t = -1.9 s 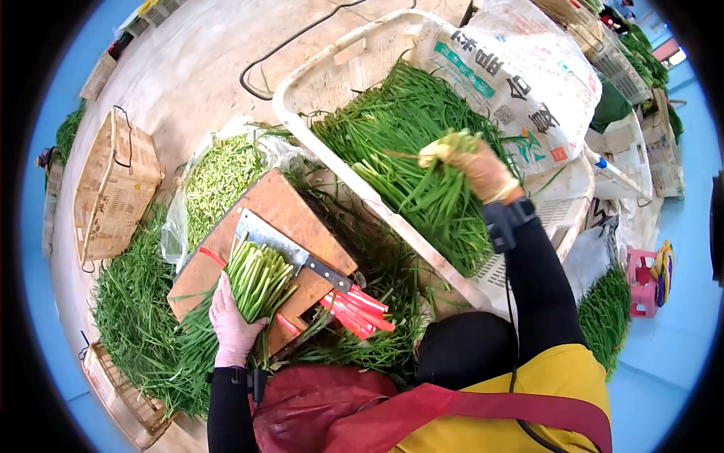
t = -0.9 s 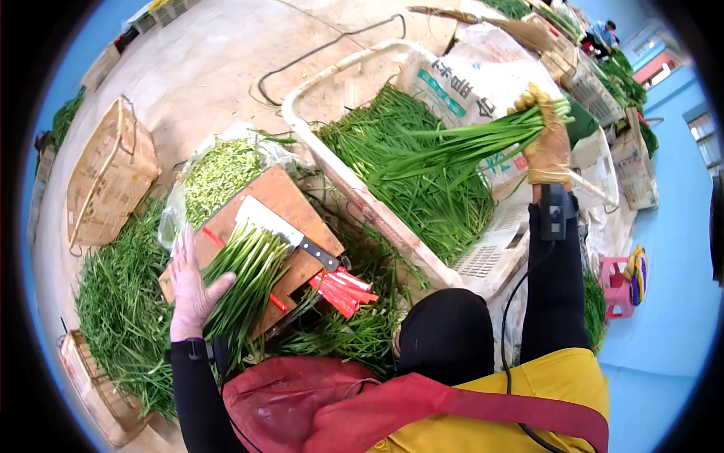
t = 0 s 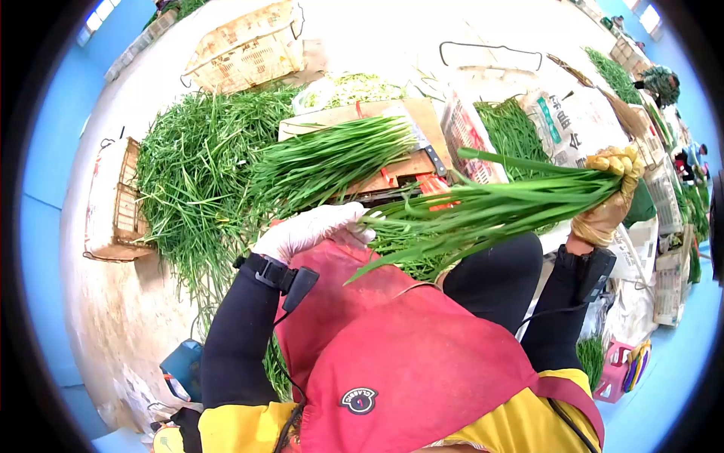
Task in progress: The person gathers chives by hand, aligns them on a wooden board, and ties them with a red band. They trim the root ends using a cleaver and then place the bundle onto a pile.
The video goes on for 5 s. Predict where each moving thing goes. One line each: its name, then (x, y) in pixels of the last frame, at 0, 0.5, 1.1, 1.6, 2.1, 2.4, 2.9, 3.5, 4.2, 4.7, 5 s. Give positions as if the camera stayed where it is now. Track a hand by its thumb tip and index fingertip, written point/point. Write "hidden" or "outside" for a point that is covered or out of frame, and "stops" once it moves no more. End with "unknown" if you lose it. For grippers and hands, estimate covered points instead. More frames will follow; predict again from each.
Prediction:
small bunch of chives: (498, 207) (508, 205) (508, 214) (497, 209) (515, 203) (539, 229) (463, 211) (464, 233) (432, 246) (445, 231) (465, 202)
single chive stalk: hidden hidden hidden hidden (444, 141) (334, 159) (359, 165) (339, 159) (156, 229) hidden hidden
left hand: (360, 215)/(373, 224) (441, 223)/(459, 215) (466, 208)/(475, 198) (451, 217)/(460, 203) (430, 167)/(435, 159) (322, 144)/(339, 137) (330, 161)/(339, 155) (308, 156)/(321, 149) (116, 246)/(127, 230) (182, 382)/(175, 372) (197, 323)/(183, 296)
right hand: (637, 165)/(633, 152) (634, 178)/(620, 169) (616, 184)/(607, 175) (604, 182)/(593, 173) (620, 190)/(610, 176) (639, 208)/(629, 190) (512, 138)/(502, 114) (453, 171)/(451, 133) (469, 167)/(466, 135) (503, 142)/(495, 124) (544, 131)/(532, 110)

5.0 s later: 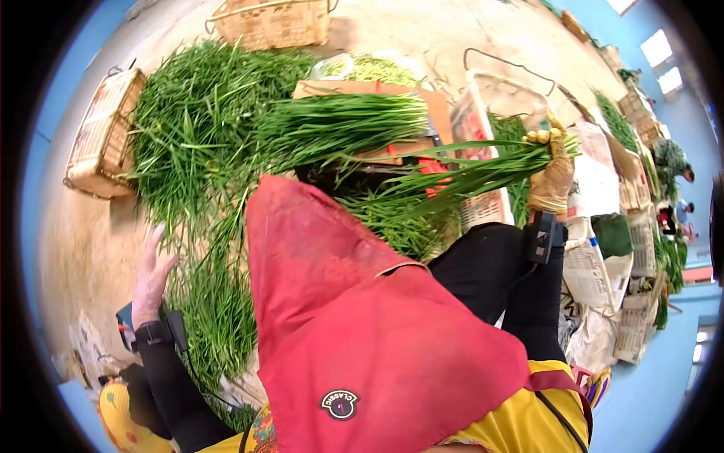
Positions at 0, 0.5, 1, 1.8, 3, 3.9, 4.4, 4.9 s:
small bunch of chives: (475, 178) (418, 218) (399, 229) (388, 222) (362, 200) (376, 219) (372, 214) (362, 210)
left hand: (171, 256)/(162, 225) (459, 210)/(449, 206) (420, 212)/(431, 222) (408, 219)/(411, 205) (377, 184)/(383, 173) (388, 213)/(397, 199) (384, 210)/(396, 196) (372, 192)/(385, 182)
right hand: (557, 129)/(549, 111) (499, 138)/(487, 116) (467, 155)/(440, 143) (429, 183)/(422, 156) (464, 188)/(461, 157) (446, 161)/(437, 156) (517, 145)/(516, 140) (415, 176)/(408, 164)

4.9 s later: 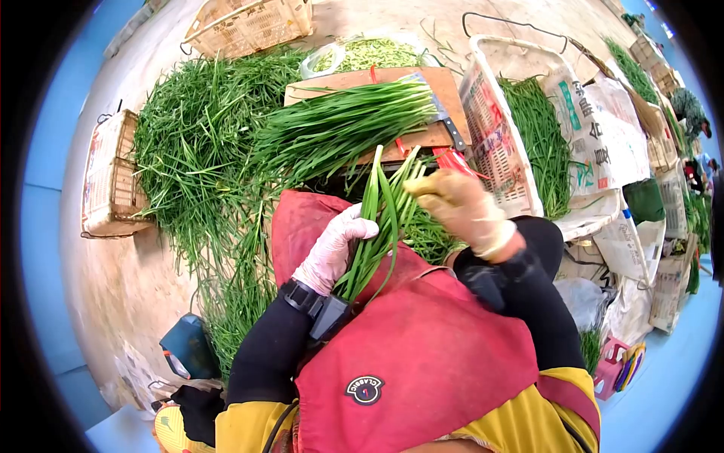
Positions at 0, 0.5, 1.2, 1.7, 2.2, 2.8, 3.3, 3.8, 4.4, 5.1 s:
small bunch of chives: (369, 243) (366, 237) (362, 245) (368, 233) (337, 217) (357, 228) (366, 231) (362, 240) (363, 242) (369, 248)
left hand: (375, 225)/(391, 204) (361, 216)/(388, 201) (357, 212)/(385, 199) (382, 225)/(392, 203) (344, 202)/(362, 177) (361, 200)/(394, 195) (375, 209)/(405, 208) (387, 214)/(391, 210) (377, 209)/(386, 202) (395, 225)/(397, 200)
right hand: (423, 196)/(412, 183) (398, 201)/(393, 183) (397, 198)/(381, 193) (449, 174)/(429, 186) (478, 212)/(466, 200) (400, 159)/(386, 127) (403, 142)/(386, 126) (392, 173)/(378, 159) (403, 185)/(387, 175) (410, 149)/(391, 135)

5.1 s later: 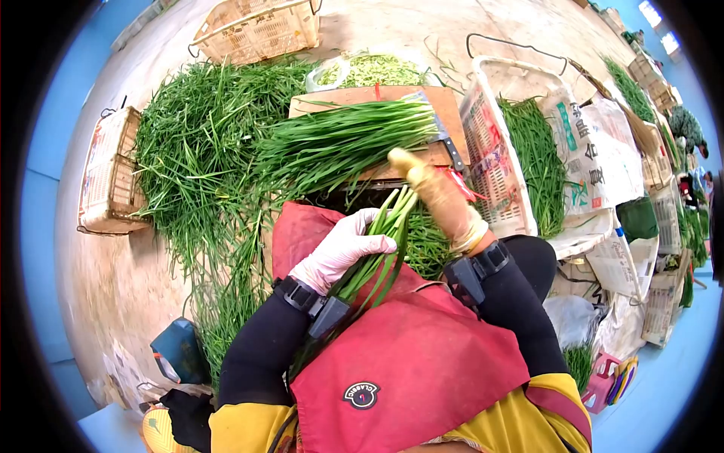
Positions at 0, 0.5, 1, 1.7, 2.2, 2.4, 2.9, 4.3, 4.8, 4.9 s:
small bunch of chives: (371, 263) (396, 236) (439, 178) (422, 170) (418, 164) (415, 168) hidden hidden hidden hidden
red tie band: (378, 92) (378, 92) (378, 92) (378, 92) (378, 92) (378, 92) (378, 92) (378, 92) (396, 77) (389, 72)
left hand: (397, 242)/(400, 218) (390, 232)/(398, 232) (383, 172)/(371, 124) (343, 197)/(347, 190) (309, 154)/(325, 156) (276, 136)/(262, 114) (369, 124)/(374, 90) (385, 146)/(382, 92) (388, 145)/(383, 92) (392, 141)/(380, 91)
right hand: (414, 171)/(396, 155) (464, 150)/(435, 163) (551, 141)/(536, 135) (553, 143)/(542, 133) (550, 141)/(535, 133) (543, 136)/(527, 132) (514, 117)/(500, 114) (423, 147)/(420, 132) (400, 135)/(397, 133) (394, 126)/(393, 127)

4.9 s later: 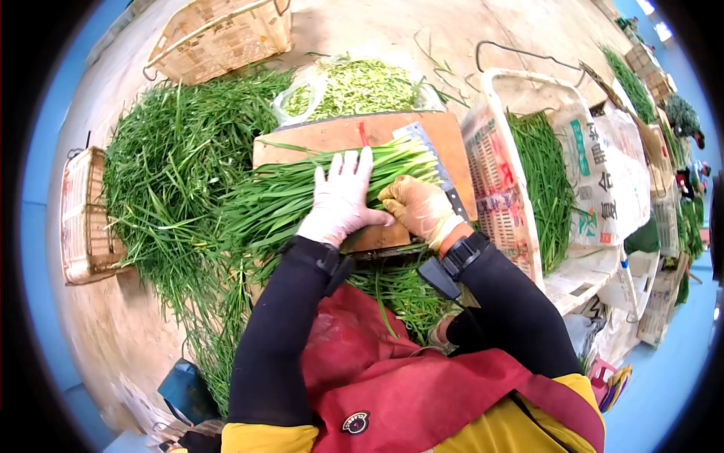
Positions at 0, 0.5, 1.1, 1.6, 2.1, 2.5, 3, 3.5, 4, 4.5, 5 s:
large bundle of chives: (328, 189) (292, 199) (301, 193) (311, 193) (326, 194) (326, 192) (321, 198) (323, 199) (316, 197) (318, 187) (320, 190)
cleaver with black handle: (430, 159) (430, 159) (430, 159) (430, 159) (430, 159) (430, 159) (430, 159) (430, 159) (430, 159) (426, 167) (457, 162)
red tie band: (382, 204) (347, 183) (337, 133) (342, 152) (371, 167) (367, 162) (371, 174) (371, 179) (367, 189) (373, 181) (372, 174)
left hand: (384, 217)/(366, 145) (386, 194)/(357, 145) (380, 191)/(352, 143) (375, 193)/(357, 144) (384, 206)/(371, 167) (368, 208)/(367, 162) (381, 221)/(374, 174) (380, 201)/(368, 184) (366, 204)/(359, 152) (377, 200)/(355, 150) (377, 210)/(352, 142)
right hand: (387, 200)/(385, 198) (379, 148)/(384, 147) (359, 125)/(358, 124) (368, 177)/(368, 175) (389, 215)/(397, 208) (381, 216)/(381, 216) (374, 186)/(372, 184) (370, 186)/(368, 177) (358, 197)/(356, 191) (446, 204)/(455, 181) (449, 194)/(452, 170)

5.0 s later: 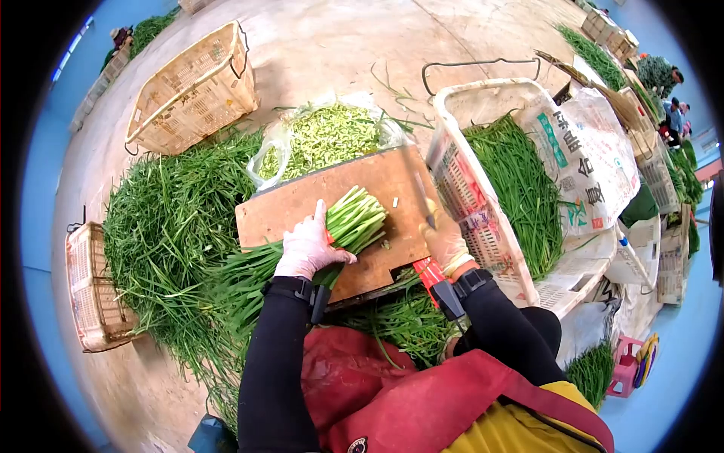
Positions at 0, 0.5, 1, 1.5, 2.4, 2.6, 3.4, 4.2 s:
large bundle of chives: (296, 251) (294, 255) (293, 257) (290, 263) (287, 266) (286, 266) stops
cleaver with black handle: (423, 195) (387, 196) (385, 209) (363, 210) stops
red tie band: (329, 237) (326, 239) (323, 238) (324, 240) (323, 239) (323, 240) (322, 244) (320, 250)
left hand: (351, 261)/(317, 201) (349, 263)/(317, 200) (346, 261)/(312, 207) (347, 264)/(309, 209) (345, 262)/(306, 211) (345, 260)/(305, 211) (338, 262)/(310, 216) (322, 273)/(313, 220)
right hand: (419, 229)/(418, 205) (407, 238)/(406, 218) (404, 248)/(401, 233) (362, 218)/(353, 211) (342, 185)/(337, 173) (327, 242)/(315, 230) (345, 266)/(345, 255) (323, 262)/(320, 258)

